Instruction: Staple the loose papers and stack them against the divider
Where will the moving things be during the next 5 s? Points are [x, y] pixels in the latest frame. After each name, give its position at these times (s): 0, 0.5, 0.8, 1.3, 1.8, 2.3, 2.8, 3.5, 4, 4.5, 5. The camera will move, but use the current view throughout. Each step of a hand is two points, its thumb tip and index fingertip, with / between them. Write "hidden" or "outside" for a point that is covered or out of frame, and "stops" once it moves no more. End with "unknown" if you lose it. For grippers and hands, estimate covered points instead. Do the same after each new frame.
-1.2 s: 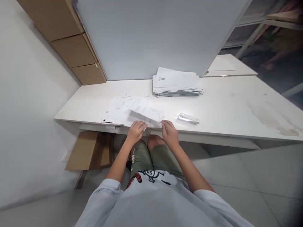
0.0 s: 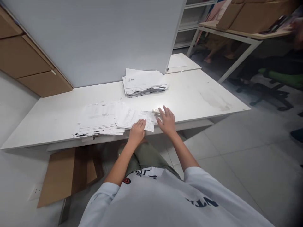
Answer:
cream stapler: [159, 113] [165, 112] [164, 118] [165, 118] [166, 117] [168, 117] [168, 117] [162, 117] [162, 113] [160, 112] [163, 116]
creased printed paper set: [136, 120] [138, 121] [141, 117] [143, 117] [144, 117] [144, 120] [146, 120] [145, 119] [148, 116] [147, 76] [150, 83]
lightly printed paper set: hidden [102, 111] [102, 111] [102, 111] [102, 111] [102, 111] [102, 111] [102, 111] [102, 111] [102, 111] [110, 122]
left hand: [141, 129]/[147, 122] [144, 130]/[147, 121] [149, 126]/[152, 119] [148, 129]/[155, 121] [152, 129]/[159, 122] [153, 128]/[161, 119] [153, 129]/[163, 120] [155, 127]/[161, 121] [143, 113]/[148, 111] [155, 81]/[159, 76] [119, 118]/[112, 112]
right hand: [158, 119]/[157, 112] [167, 115]/[164, 110] [166, 119]/[162, 115] [168, 118]/[164, 114] [169, 118]/[166, 114] [171, 118]/[167, 114] [172, 118]/[167, 114] [163, 118]/[161, 117] [163, 120]/[161, 112] [162, 120]/[163, 110] [164, 121]/[164, 112]

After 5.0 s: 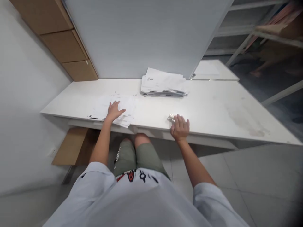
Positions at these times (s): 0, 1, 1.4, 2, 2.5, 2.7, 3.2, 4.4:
lightly printed paper set: [118, 111] [133, 122] [144, 132] [148, 135] [148, 135] [148, 136] [147, 134] [160, 115]
left hand: [127, 110]/[123, 103] [131, 135]/[139, 130] [127, 136]/[120, 133] [134, 137]/[133, 129] [134, 136]/[133, 128] [135, 137]/[133, 128] [132, 135]/[132, 127] [146, 115]/[145, 105]
right hand: [173, 124]/[174, 115] [137, 126]/[137, 121] [155, 139]/[154, 134] [159, 137]/[161, 131] [160, 138]/[161, 138] [160, 138]/[160, 137] [161, 134]/[160, 133] [170, 122]/[170, 115]

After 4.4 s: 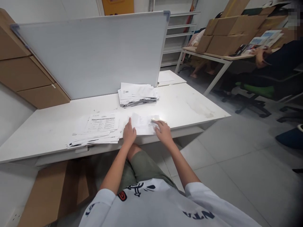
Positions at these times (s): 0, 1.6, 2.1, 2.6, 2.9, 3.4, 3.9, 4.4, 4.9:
cream stapler: [155, 120] [154, 117] [154, 115] stops
lightly printed paper set: [146, 124] [132, 80] [142, 90] [144, 88] [144, 88] [139, 90] stops
left hand: [133, 127]/[129, 118] [125, 78]/[119, 71] [142, 97]/[142, 93] [142, 94]/[142, 95] [145, 95]/[144, 97] [137, 93]/[137, 93] [135, 95]/[131, 90] [129, 95]/[133, 93] [130, 92]/[128, 88]
right hand: [156, 127]/[154, 121] [154, 119]/[152, 117] [154, 117]/[153, 116] stops

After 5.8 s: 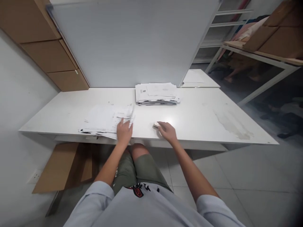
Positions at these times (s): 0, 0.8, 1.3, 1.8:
paper set with printed tables: [123, 119] [134, 128] [131, 128] [136, 128]
left hand: [131, 123]/[129, 121] [135, 138]/[142, 131] [141, 137]/[146, 134] [146, 137]/[153, 134]

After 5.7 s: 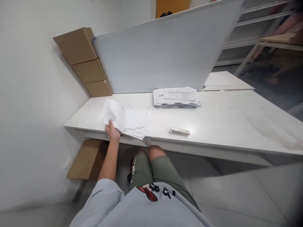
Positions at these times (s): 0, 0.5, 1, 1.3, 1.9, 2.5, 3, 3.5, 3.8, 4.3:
blank white paper set: [113, 114] [125, 124] [127, 129] [135, 136] [155, 134] [145, 140] [147, 139] [149, 134] [148, 134] [146, 120]
left hand: [113, 118]/[114, 116] [115, 133]/[119, 132] [123, 141]/[119, 138] [128, 145]/[128, 141] unknown

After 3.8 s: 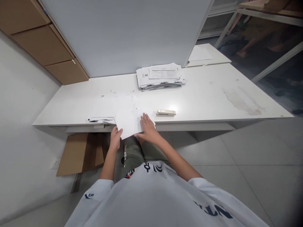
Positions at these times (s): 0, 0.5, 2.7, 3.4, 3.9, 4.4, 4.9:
cream stapler: [166, 113] [166, 113] [166, 113] [159, 111] [162, 109] [165, 109] [165, 109]
blank white paper set: [133, 122] [128, 109] [142, 118] [143, 116] [154, 90] [164, 67] [164, 69]
left hand: [123, 128]/[121, 127] [115, 120]/[112, 116] [127, 118]/[128, 111] [130, 118]/[128, 112] unknown
right hand: [135, 133]/[142, 116] [145, 108]/[146, 99] [154, 168]/[153, 175] [159, 112]/[156, 113] [164, 116]/[158, 107] [163, 115]/[162, 103] [166, 114]/[166, 101]

